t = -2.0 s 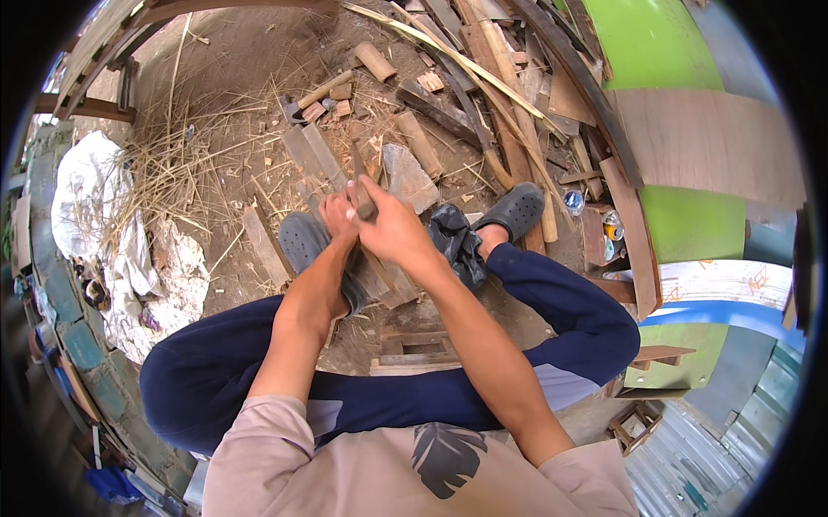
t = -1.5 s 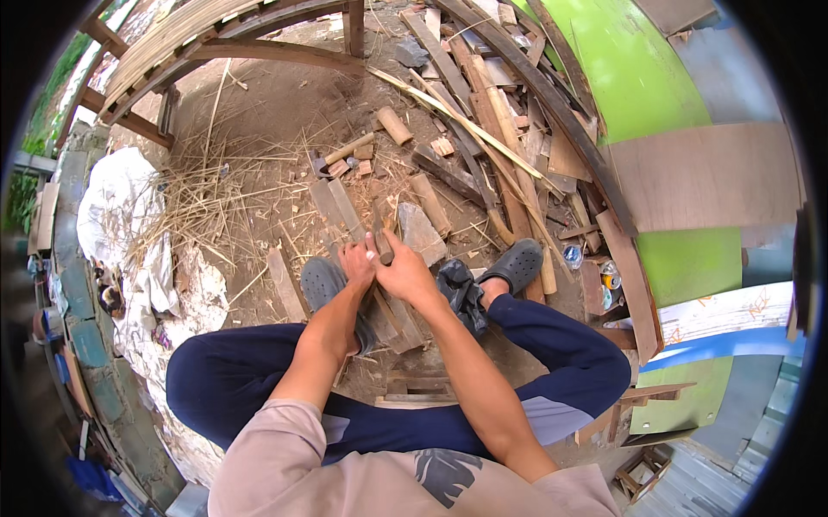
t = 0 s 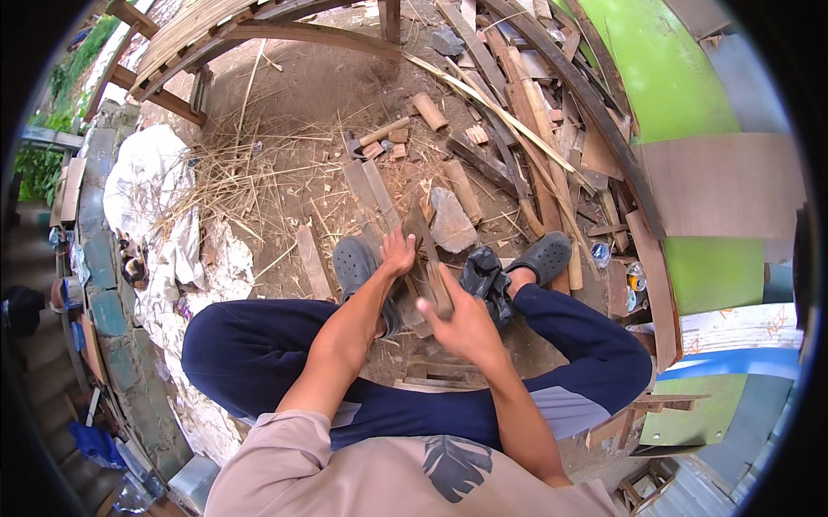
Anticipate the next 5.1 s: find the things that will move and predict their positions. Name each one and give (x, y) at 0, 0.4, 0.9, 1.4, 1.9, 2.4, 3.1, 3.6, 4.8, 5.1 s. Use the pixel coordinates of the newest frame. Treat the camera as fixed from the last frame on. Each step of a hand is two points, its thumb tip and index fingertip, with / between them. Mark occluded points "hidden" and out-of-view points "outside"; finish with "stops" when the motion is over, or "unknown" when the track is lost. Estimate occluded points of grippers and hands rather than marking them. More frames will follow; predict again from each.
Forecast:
hand saw with wooden handle: (428, 252) (408, 218) (425, 236) (429, 224) (430, 236) (429, 231) (419, 198) (420, 201) (420, 214) (443, 275)
short dark wooden slat: (411, 229) (396, 225) (395, 225) (400, 223) (409, 224) (422, 220) hidden hidden (416, 218) (413, 218)
left hand: (413, 235)/(399, 222) (410, 234)/(395, 220) (407, 231)/(382, 220) (406, 258)/(383, 232) (412, 253)/(389, 226) (412, 210)/(405, 220) (405, 210)/(403, 224) stops
right hand: (420, 294)/(441, 261) (407, 270)/(430, 239) (415, 258)/(431, 227) (428, 251)/(442, 225) (425, 268)/(444, 239) (436, 281)/(444, 240) (423, 253)/(427, 218) (420, 254)/(428, 215) (426, 272)/(431, 230) (450, 335)/(457, 278)

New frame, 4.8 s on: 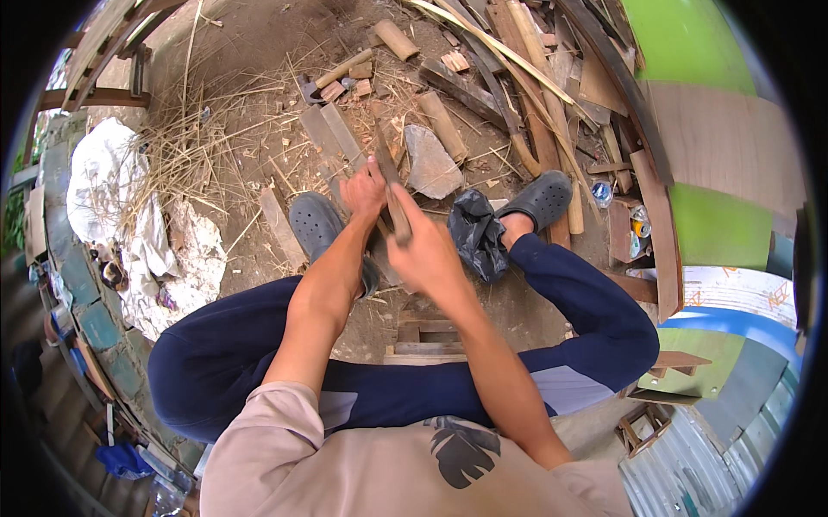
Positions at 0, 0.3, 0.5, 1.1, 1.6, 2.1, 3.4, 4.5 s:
hand saw with wooden handle: (387, 171) (421, 247) (379, 151) (395, 214) (419, 232) (405, 225) (407, 232) (375, 140)
short dark wooden slat: (388, 165) (385, 165) (396, 140) (384, 164) (385, 164) (380, 165) (378, 164) (372, 217)
right hand: (401, 240)/(402, 188) (435, 318)/(438, 251) (398, 217)/(401, 171) (422, 282)/(414, 224) (436, 300)/(432, 239) (417, 300)/(415, 233) (420, 304)/(416, 242) (397, 215)/(395, 166)

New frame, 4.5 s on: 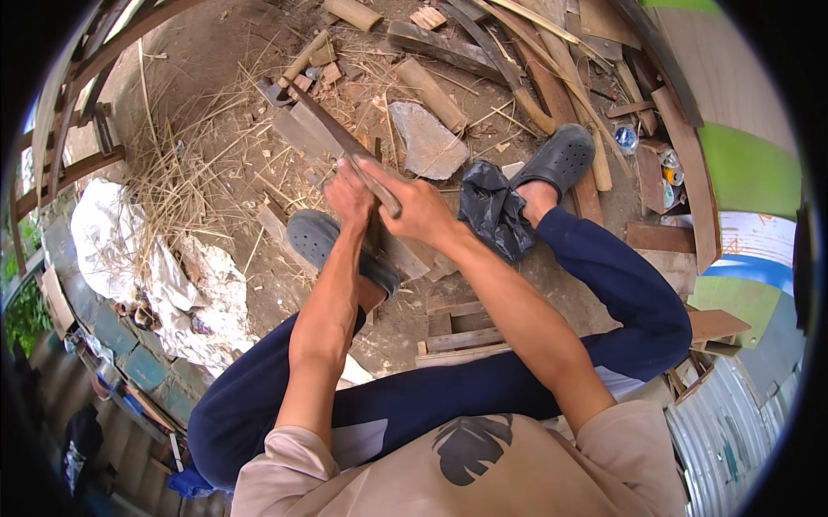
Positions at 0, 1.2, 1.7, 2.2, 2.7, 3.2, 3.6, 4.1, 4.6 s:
hand saw with wooden handle: (345, 142) (416, 230) (387, 201) (350, 155) (333, 131) (334, 138) (336, 133) (338, 141) (356, 173)
right hand: (393, 218)/(376, 165) (459, 298)/(440, 246) (435, 269)/(414, 219) (404, 234)/(385, 182) (377, 202)/(361, 154) (386, 216)/(368, 163) (386, 207)/(369, 157) (383, 215)/(366, 163) (407, 249)/(391, 193)

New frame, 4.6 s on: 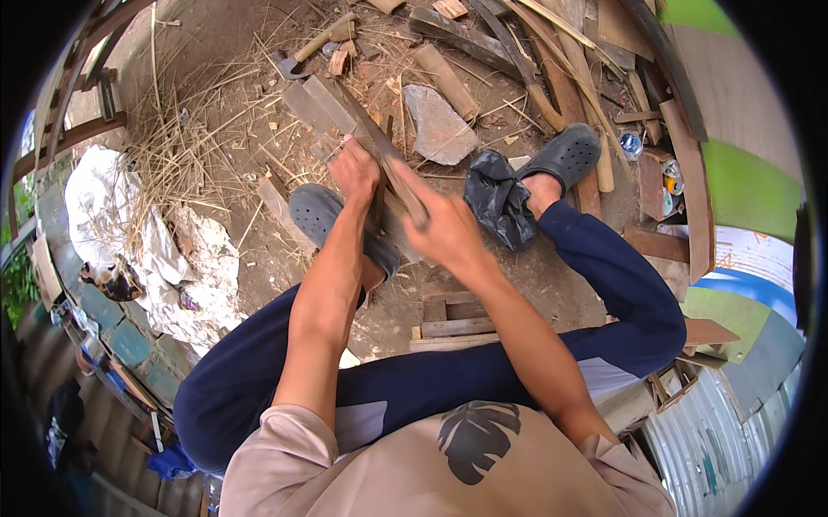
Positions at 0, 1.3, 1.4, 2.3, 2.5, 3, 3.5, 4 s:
hand saw with wooden handle: (379, 145) (408, 173) (413, 173) (414, 175) (387, 131) (405, 167) (426, 209) (437, 218)
short dark wooden slat: (379, 187) (364, 160) (367, 158) (401, 140) (404, 140) (397, 146) (391, 148) (391, 144)
left hand: (351, 136)/(362, 155) (381, 185)/(348, 149) (382, 186)/(349, 149) (377, 121)/(387, 147) (377, 123)/(387, 146) (371, 127)/(378, 146) (366, 127)/(371, 146) (365, 127)/(371, 146)
right hand: (420, 229)/(413, 170) (428, 238)/(421, 186) (430, 238)/(425, 186) (455, 252)/(444, 195) (431, 204)/(423, 150) (437, 241)/(431, 180) (451, 275)/(446, 214) (465, 285)/(466, 227)

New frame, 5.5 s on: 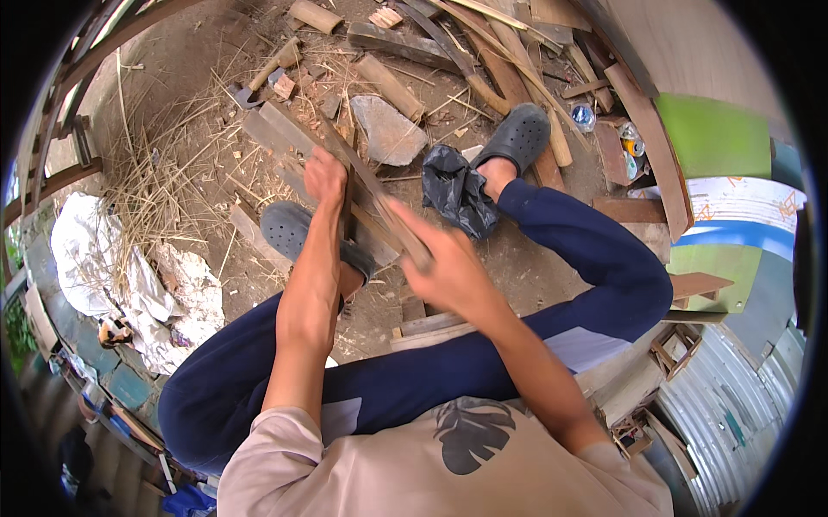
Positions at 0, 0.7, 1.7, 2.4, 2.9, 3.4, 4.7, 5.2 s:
hand saw with wooden handle: (370, 185) (380, 205) (385, 211) (314, 134) (330, 116) (331, 115) (392, 198) (404, 217)
short dark wooden slat: (345, 171) (343, 177) (343, 169) (328, 174) (337, 160) (349, 141) (343, 151) (349, 149)
left hand: (318, 143)/(327, 159) (317, 146)/(322, 161) (314, 151)/(327, 169) (350, 203)/(310, 179) (348, 191)/(310, 158) (333, 126)/(338, 147) (318, 140)/(327, 162) (319, 140)/(329, 162)
right hand: (413, 258)/(397, 198) (413, 275)/(398, 212) (424, 279)/(408, 221) (347, 176)/(335, 133) (363, 163)/(361, 126) (352, 155)/(358, 118) (424, 257)/(418, 207) (439, 288)/(427, 228)

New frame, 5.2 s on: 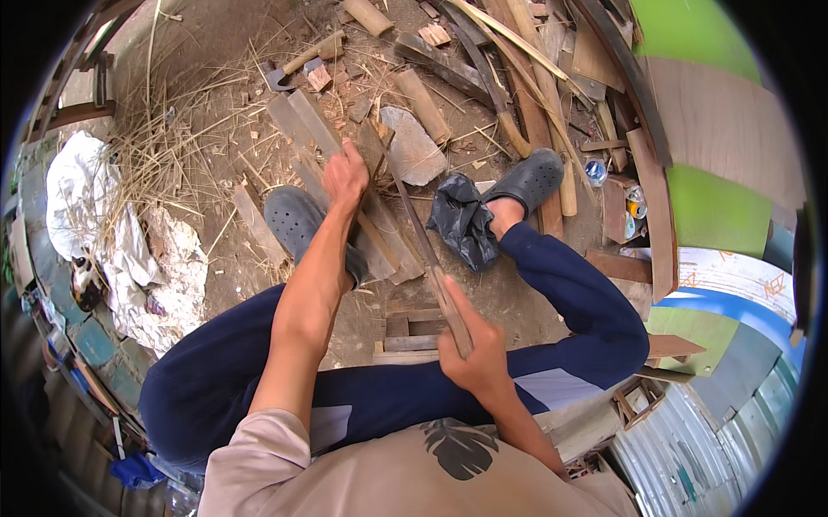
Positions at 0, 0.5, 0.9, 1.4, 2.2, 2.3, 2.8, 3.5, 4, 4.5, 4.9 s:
hand saw with wooden handle: (423, 242) (420, 237) (414, 224) (423, 248) (376, 135) (415, 216) (423, 241) (369, 137) (372, 121) (378, 131) (378, 121)
short dark wooden slat: (371, 155) (368, 157) (367, 160) (362, 157) (370, 160) (370, 155) (364, 157) (358, 181) (372, 160) (373, 165) (376, 156)
right hand: (442, 316)/(443, 257) (432, 310)/(436, 249) (424, 298)/(425, 236) (438, 320)/(442, 261) (399, 200)/(402, 153) (436, 285)/(438, 229) (446, 311)/(444, 259) (405, 207)/(403, 161) (399, 198)/(396, 155) (403, 216)/(402, 169) (396, 189)/(402, 148)

